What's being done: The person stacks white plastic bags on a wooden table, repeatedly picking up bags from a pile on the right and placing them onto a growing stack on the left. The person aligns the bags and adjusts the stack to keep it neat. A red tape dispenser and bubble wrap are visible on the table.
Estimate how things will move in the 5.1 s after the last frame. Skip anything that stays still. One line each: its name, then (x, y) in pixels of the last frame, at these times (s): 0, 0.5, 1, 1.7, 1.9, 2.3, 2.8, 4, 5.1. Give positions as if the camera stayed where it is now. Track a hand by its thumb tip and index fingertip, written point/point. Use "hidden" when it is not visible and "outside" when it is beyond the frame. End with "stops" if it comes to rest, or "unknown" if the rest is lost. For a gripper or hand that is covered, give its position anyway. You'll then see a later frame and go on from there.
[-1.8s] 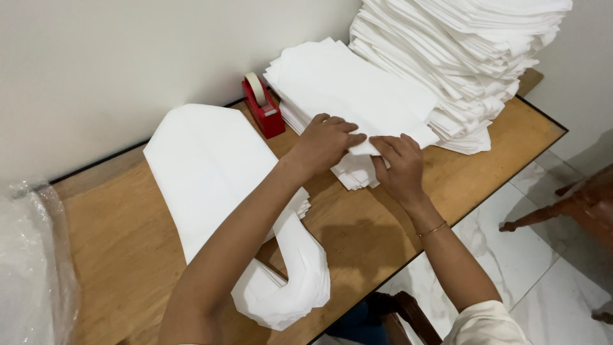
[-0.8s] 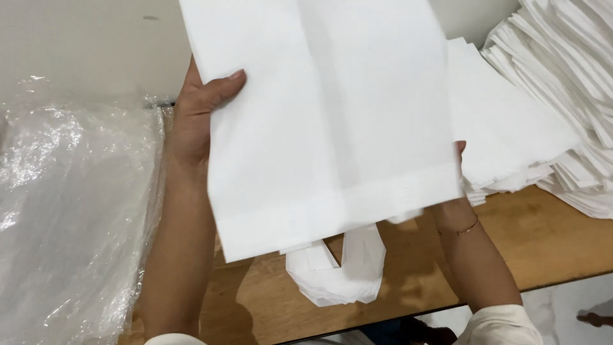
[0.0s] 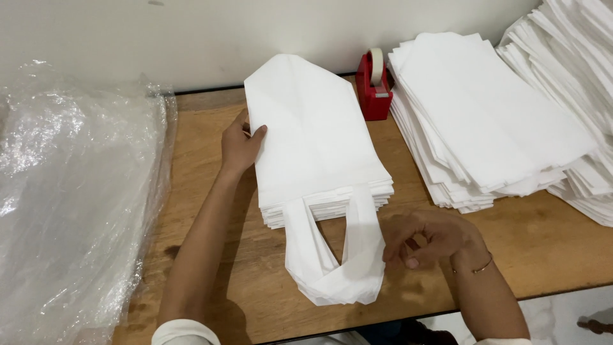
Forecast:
white bag with handles: (484, 110) (484, 110) (484, 110) (484, 110) (484, 110) (484, 110) (484, 110) (488, 108) (337, 117)
left hand: (264, 125)/(246, 110) (252, 128)/(249, 122) (262, 138)/(252, 122) (266, 145)/(253, 122) (266, 146)/(252, 123) (264, 147)/(254, 121) (259, 137)/(243, 118) (442, 174)/(473, 156) (306, 66)/(292, 24)
right hand: (405, 267)/(384, 259) (394, 164)/(385, 148) (386, 174)/(373, 154) (382, 175)/(372, 156) (381, 175)/(373, 154) (379, 177)/(370, 155) (387, 175)/(379, 148) (452, 189)/(481, 165) (390, 260)/(398, 181)

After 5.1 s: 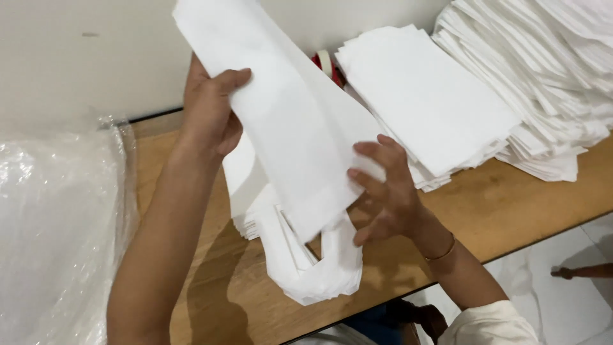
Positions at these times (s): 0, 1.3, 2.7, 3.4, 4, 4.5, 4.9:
white bag with handles: (287, 120) (273, 149) (273, 141) (271, 139) (271, 138) stops
left hand: (248, 77)/(229, 37) (222, 137)/(208, 128) (235, 145)/(217, 129) (212, 142)/(208, 131) (216, 144)/(211, 130) (216, 144)/(211, 130) (208, 134)/(187, 122)
right hand: (357, 246)/(352, 172) (358, 214)/(337, 210) (352, 155)/(335, 140) (344, 118)/(321, 111) (340, 123)/(321, 116) (339, 118)/(323, 108) (350, 104)/(330, 96)

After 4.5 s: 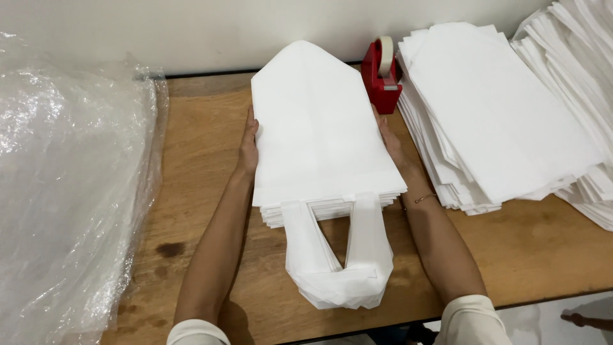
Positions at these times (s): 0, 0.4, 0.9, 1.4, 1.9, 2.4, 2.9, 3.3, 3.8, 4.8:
bunch of white bags: (498, 107) (498, 107) (498, 107) (497, 111) (459, 137) (374, 99) (319, 75) (292, 134) (294, 142) (321, 121)
left hand: (255, 122)/(252, 105) (252, 111)/(230, 92) (451, 163)/(471, 108) (466, 205)/(499, 164) (436, 87)/(448, 64) outside (219, 55)/(219, 17) (228, 116)/(229, 95) (240, 125)/(217, 102) (284, 146)/(248, 117)
right hand: (393, 119)/(376, 104) (420, 109)/(395, 94) (518, 173)/(548, 142) (502, 205)/(497, 183) (482, 219)/(461, 204) (549, 188)/(513, 124) (431, 249)/(408, 183) (360, 312)/(336, 289) (352, 163)/(356, 142) (381, 151)/(390, 126)

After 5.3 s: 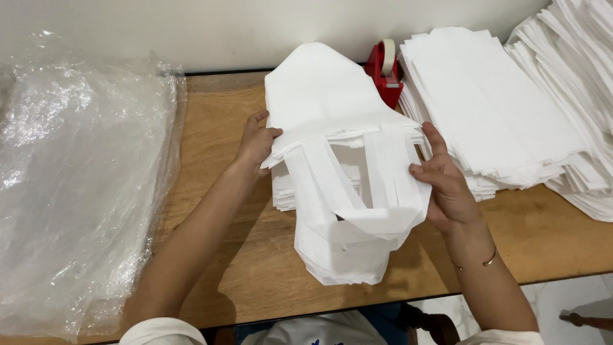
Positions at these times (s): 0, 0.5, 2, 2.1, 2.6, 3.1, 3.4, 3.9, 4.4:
bunch of white bags: (328, 101) (329, 120) (328, 123) (329, 123) (327, 118) (326, 119) (326, 117) (326, 105) (327, 111)
left hand: (281, 130)/(267, 115) (287, 143)/(267, 126) (285, 90)/(265, 70) (279, 86)/(257, 77) (262, 143)/(263, 131) (273, 147)/(262, 133) (276, 146)/(267, 132) (270, 146)/(269, 133) (264, 149)/(265, 134)
right hand: (414, 166)/(427, 126) (425, 158)/(424, 150) (384, 85)/(375, 86) (382, 83)/(373, 83) (412, 129)/(389, 121) (402, 146)/(388, 131) (396, 184)/(392, 147) (408, 153)/(405, 144) (410, 160)/(389, 134)

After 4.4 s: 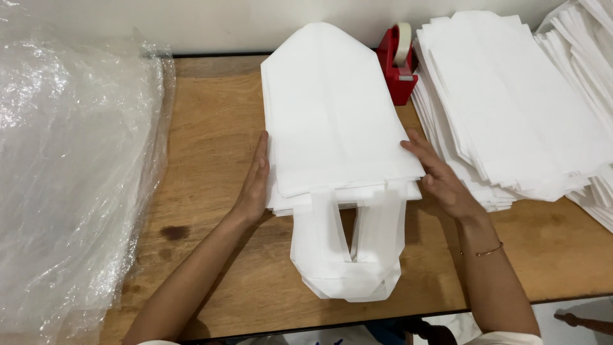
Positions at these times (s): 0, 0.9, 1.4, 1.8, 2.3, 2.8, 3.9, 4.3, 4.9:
left hand: (259, 156)/(261, 134) (290, 173)/(279, 135) (304, 228)/(311, 191) (290, 222)/(308, 184) (288, 216)/(304, 186) (269, 84)/(244, 78) (259, 126)/(258, 114) (270, 132)/(261, 117) (273, 127)/(262, 107)
right hand: (426, 176)/(402, 141) (395, 198)/(388, 165) (388, 217)/(379, 192) (407, 211)/(388, 177) (406, 212)/(395, 164) (398, 91)/(395, 88) (390, 134)/(387, 114) (392, 154)/(389, 132) (410, 159)/(423, 122)

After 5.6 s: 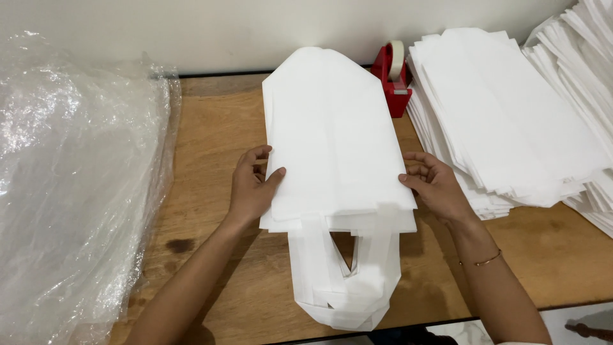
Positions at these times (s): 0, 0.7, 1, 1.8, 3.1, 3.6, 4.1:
bunch of white bags: (333, 136) (339, 118) (333, 129) (352, 135) (361, 139) (358, 138) (385, 119)
left hand: (281, 169)/(269, 149) (274, 143)/(262, 113) (281, 174)/(269, 152) (285, 155)/(268, 143) (276, 138)/(273, 126) (276, 133)/(261, 126) (289, 155)/(282, 132)
right hand: (397, 177)/(404, 156) (412, 147)/(412, 124) (388, 160)/(402, 138) (419, 160)/(417, 149) (415, 166)/(421, 154) (412, 162)/(417, 150) (451, 128)/(462, 107)

